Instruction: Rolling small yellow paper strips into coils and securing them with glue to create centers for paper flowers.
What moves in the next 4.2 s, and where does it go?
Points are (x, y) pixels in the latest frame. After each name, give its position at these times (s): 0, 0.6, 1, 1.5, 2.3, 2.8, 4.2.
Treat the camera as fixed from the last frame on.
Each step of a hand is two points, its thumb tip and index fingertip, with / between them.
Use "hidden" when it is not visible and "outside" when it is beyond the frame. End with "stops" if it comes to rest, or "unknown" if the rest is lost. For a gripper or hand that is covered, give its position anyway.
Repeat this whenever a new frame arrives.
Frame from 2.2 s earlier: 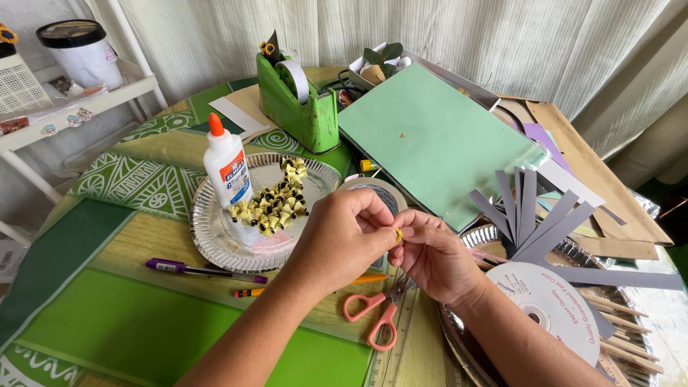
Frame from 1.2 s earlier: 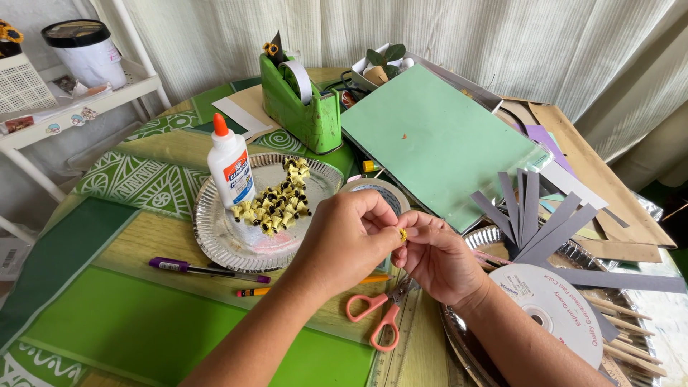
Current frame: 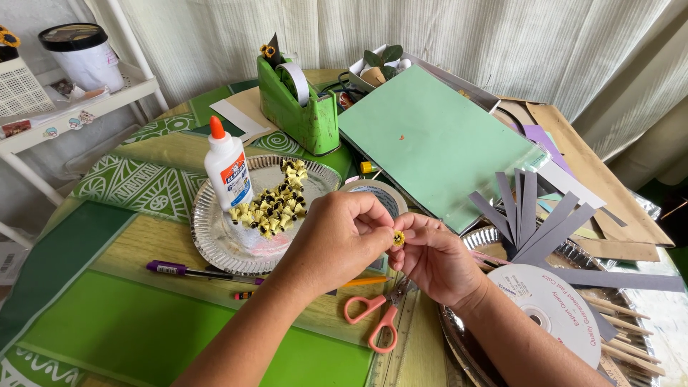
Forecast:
left hand: (389, 236)/(392, 235) (387, 231)/(392, 234) (391, 240)/(391, 234) (393, 244)/(392, 235) (398, 254)/(391, 238) (393, 239)/(390, 236) (393, 241)/(390, 231)

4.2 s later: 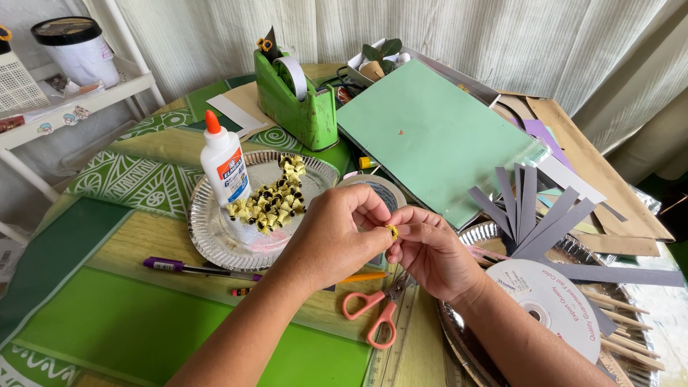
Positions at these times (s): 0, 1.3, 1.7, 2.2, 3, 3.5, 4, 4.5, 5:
small yellow paper flower with black center: (392, 232) (391, 230) (397, 229) (390, 225) (388, 215) stops
left hand: (392, 236)/(389, 225) (392, 232)/(390, 223) (393, 232)/(393, 225) (378, 214)/(389, 213) (377, 214)/(383, 212) (380, 218)/(386, 218) (379, 214)/(385, 215) (389, 220)/(388, 219) (379, 214)/(389, 209)
right hand: (402, 228)/(390, 223) (401, 227)/(390, 221) (404, 225)/(392, 221) (402, 224)/(391, 217) (398, 218)/(385, 208) (387, 224)/(386, 206) (392, 220)/(386, 205) (392, 212)/(383, 204) (401, 212)/(387, 204)

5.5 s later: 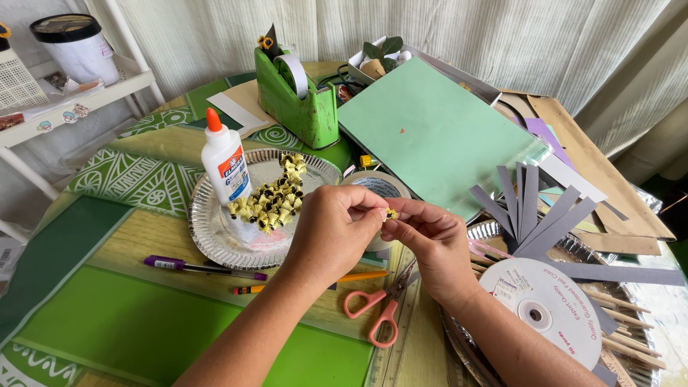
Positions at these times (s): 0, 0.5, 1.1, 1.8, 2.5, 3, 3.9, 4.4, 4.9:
left hand: (378, 211)/(389, 209) (380, 214)/(391, 212) (388, 216)/(390, 215) (377, 212)/(386, 216) (377, 218)/(382, 212) (382, 218)/(388, 213) (380, 214)/(385, 213) (294, 194)/(302, 205) (241, 202)/(239, 205)
right hand: (385, 224)/(387, 204) (396, 212)/(387, 202) (396, 209)/(386, 199) (388, 223)/(383, 206) (395, 215)/(383, 203) (395, 216)/(383, 203) (394, 212)/(380, 204) (405, 207)/(387, 214) (406, 206)/(398, 220)

